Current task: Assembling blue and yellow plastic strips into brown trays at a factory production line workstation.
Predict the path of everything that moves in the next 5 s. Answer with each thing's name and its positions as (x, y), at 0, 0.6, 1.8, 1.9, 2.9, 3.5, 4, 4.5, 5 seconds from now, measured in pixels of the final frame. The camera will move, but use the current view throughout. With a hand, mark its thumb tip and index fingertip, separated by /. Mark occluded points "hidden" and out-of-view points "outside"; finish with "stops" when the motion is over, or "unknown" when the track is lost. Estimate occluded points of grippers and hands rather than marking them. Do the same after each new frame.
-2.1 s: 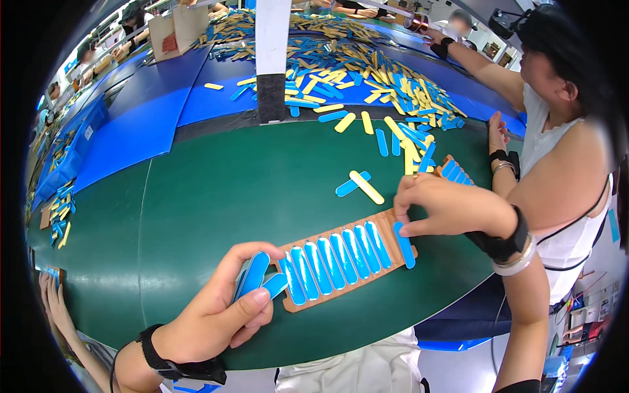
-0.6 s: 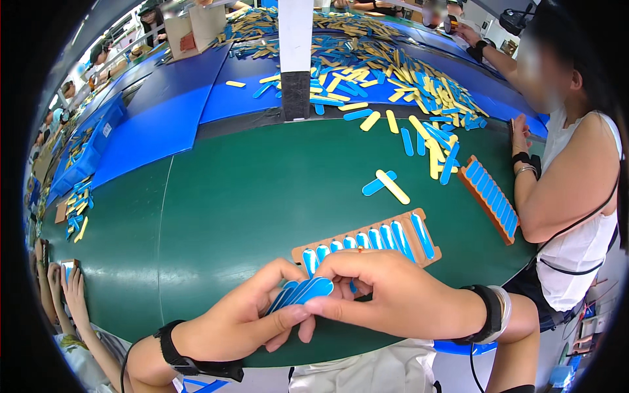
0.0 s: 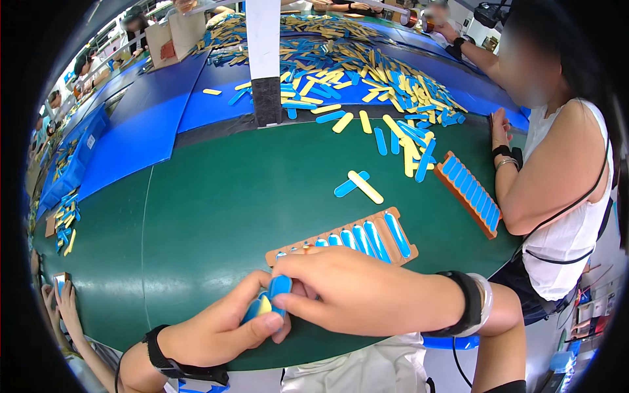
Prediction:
bunch of blue and yellow strips: (259, 309) (240, 274) (237, 301) (239, 308) (232, 274) (251, 264) (254, 278) (248, 275) (247, 270)
blue and yellow plastic strip: (279, 293) (391, 250) (385, 241) stops
blue and yellow plastic strip: hidden (248, 262) (366, 223) (368, 216) (273, 226) hidden hidden hidden hidden
blue and yellow plastic strip: hidden hidden hidden hidden hidden hidden (262, 278) (327, 205) (379, 254)
left hand: (274, 310)/(283, 303) (257, 290)/(265, 276) (233, 276)/(252, 302) (239, 280)/(258, 304) (257, 279)/(267, 300) (256, 284)/(274, 256) (264, 286)/(278, 263) (252, 292)/(270, 258) (250, 289)/(268, 256)
right hand: (284, 302)/(283, 288) (391, 242)/(396, 224) (380, 198)/(378, 191) (378, 195)/(377, 188) (272, 224)/(267, 212) unknown

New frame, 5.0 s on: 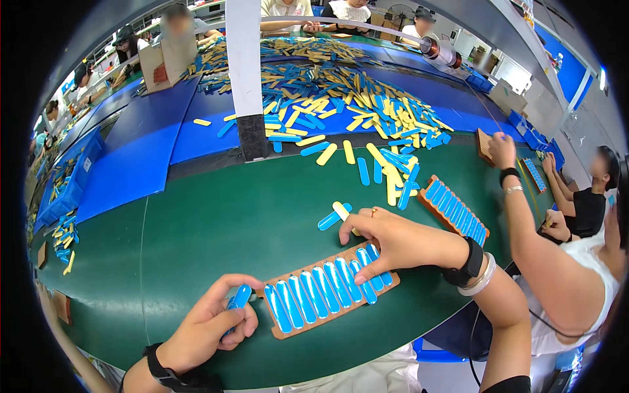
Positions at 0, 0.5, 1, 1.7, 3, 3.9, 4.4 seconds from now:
brown grooved tray: (329, 288) (330, 292) (443, 186) (469, 188) (469, 188) (469, 188) hidden
brown grooved tray: (486, 146) (486, 146) (486, 146) (487, 145) (315, 296) (303, 300) (287, 311)
bunch of blue and yellow strips: (239, 300) (236, 299) (227, 298) (223, 287) (220, 291) (215, 294) (237, 300)
left hand: (243, 317)/(258, 286) (240, 317)/(252, 289) (228, 315)/(242, 283) (229, 292)/(237, 279) (222, 305)/(233, 293) (218, 302)/(235, 303) (235, 312)/(250, 313)
right hand: (355, 273)/(353, 245) (361, 309)/(336, 258) (452, 227)/(455, 180) (483, 155)/(490, 153) (395, 329)/(372, 303) (262, 299)/(275, 270) (242, 286)/(259, 283)

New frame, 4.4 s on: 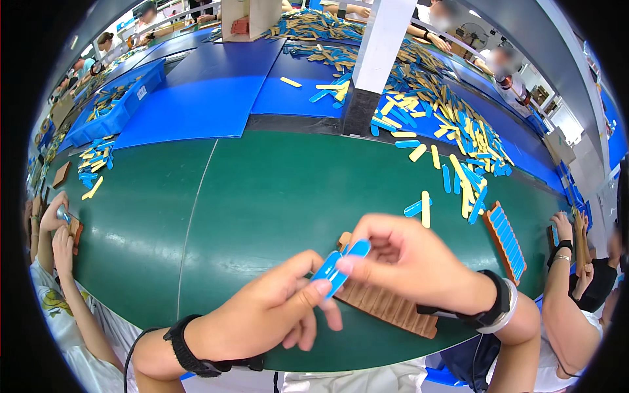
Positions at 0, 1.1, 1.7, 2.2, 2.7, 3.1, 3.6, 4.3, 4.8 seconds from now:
brown grooved tray: (383, 295) (374, 284) (380, 278) stops
bunch of blue and yellow strips: (328, 275) (307, 260) (312, 263) (331, 269) (293, 278) (294, 279) (299, 272) hidden hidden
blue and yellow plastic strip: (351, 259) (364, 272) (356, 270) stops
left hand: (326, 287)/(336, 291) (314, 286)/(320, 271) (307, 292)/(328, 269) (322, 295)/(340, 283) (313, 285)/(322, 259) (313, 296)/(324, 265) (311, 296)/(324, 261) (322, 303)/(329, 246) (300, 275)/(308, 243)
right hand: (345, 262)/(355, 261) (365, 331)/(362, 286) (366, 290)/(356, 252) (369, 283)/(361, 244) (363, 262)/(391, 236) (346, 263)/(362, 222) (342, 271)/(349, 221) (374, 281)/(396, 266) (367, 293)/(366, 252)

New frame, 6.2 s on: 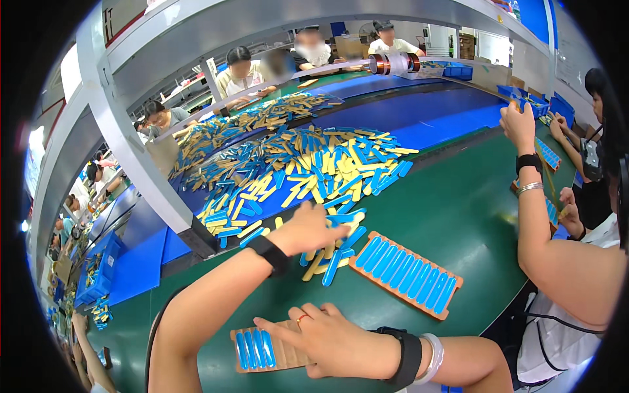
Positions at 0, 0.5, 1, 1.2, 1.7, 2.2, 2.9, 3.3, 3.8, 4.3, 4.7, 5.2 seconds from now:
bunch of blue and yellow strips: hidden hidden hidden hidden (278, 194) (255, 293) (224, 321) (237, 337) (237, 339) (240, 337) (245, 343) (270, 370)
blue and yellow plastic strip: hidden hidden hidden hidden hidden hidden (228, 319) (242, 338) (241, 307) (290, 346) (286, 337) (286, 337)
left hand: (333, 232)/(316, 213) (319, 246)/(315, 229) (315, 248)/(312, 228) (306, 243)/(306, 223) (280, 211)/(279, 198) (258, 300)/(264, 284) (223, 327)/(226, 305) (239, 346)/(245, 324) (238, 348)/(249, 325) (240, 346)/(253, 332) (246, 355)/(263, 341) (265, 383)/outside
right hand: (314, 367)/(262, 319) (312, 364)/(261, 320) (311, 363)/(257, 315) (310, 360)/(257, 313) (312, 351)/(263, 299) (270, 316)/(273, 290) (288, 336)/(300, 322) (251, 335)/(261, 327) (250, 299)/(256, 298) (291, 338)/(286, 310) (272, 321)/(289, 314) (304, 332)/(318, 311)

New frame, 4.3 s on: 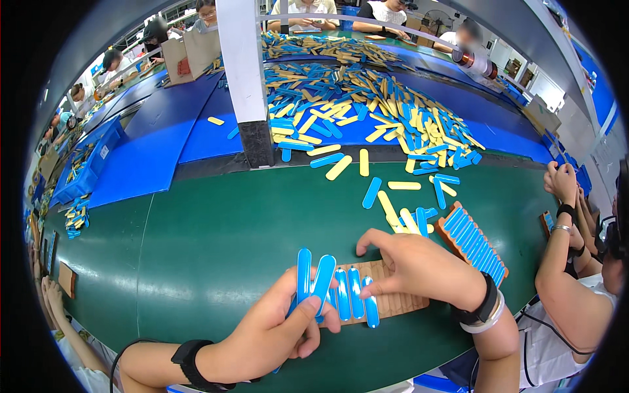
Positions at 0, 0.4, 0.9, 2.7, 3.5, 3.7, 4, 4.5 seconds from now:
bunch of blue and yellow strips: (313, 285) (325, 295) (349, 332) (326, 315) (285, 326) (286, 320) (301, 336) hidden
blue and yellow plastic strip: hidden hidden hidden hidden (284, 324) (281, 319) (298, 343) (437, 233)
left hand: (316, 299)/(328, 279) (333, 313)/(345, 294) (347, 351)/(344, 363) (331, 331)/(339, 276) (276, 241)/(312, 263) (267, 237)/(306, 248) (321, 297)/(333, 272) (343, 373)/(355, 372)
right hand: (366, 292)/(366, 257) (360, 268)/(372, 263) (381, 286)/(399, 265) (341, 325)/(349, 312) (404, 321)/(410, 289) (389, 324)/(387, 288) (327, 377)/(294, 370) (453, 231)/(441, 228)

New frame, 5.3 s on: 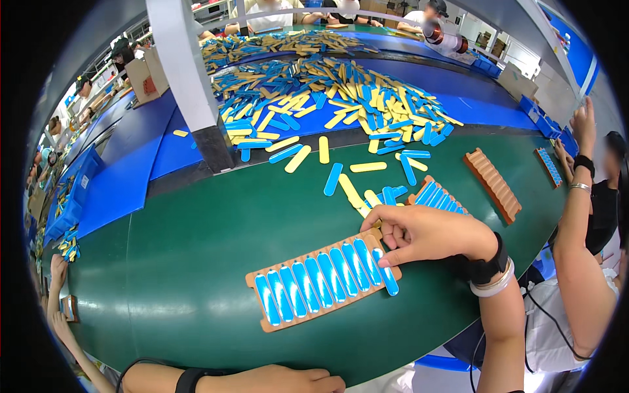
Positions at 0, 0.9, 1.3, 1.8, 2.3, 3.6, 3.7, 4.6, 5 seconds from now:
brown grooved tray: (322, 280) (322, 280) (324, 291) (312, 286) (371, 230) (474, 193) stops
brown grooved tray: (492, 185) (492, 185) (492, 185) (492, 185) (492, 185) (487, 178) (486, 180) (511, 158) (326, 303)
left hand: outside/(336, 392) outside/(336, 390) outside/(338, 390) outside/(342, 387) (334, 385)/(338, 383) (330, 389)/(331, 385) (330, 389)/(331, 385) (331, 381)/(334, 380) (321, 383)/(323, 381)
right hand: (383, 266)/(373, 237) (365, 320)/(345, 247) (363, 321)/(342, 254) (323, 320)/(320, 254) (375, 276)/(389, 204) (487, 192)/(494, 182) (487, 193)/(492, 187) (509, 179)/(519, 167) (361, 326)/(360, 282)

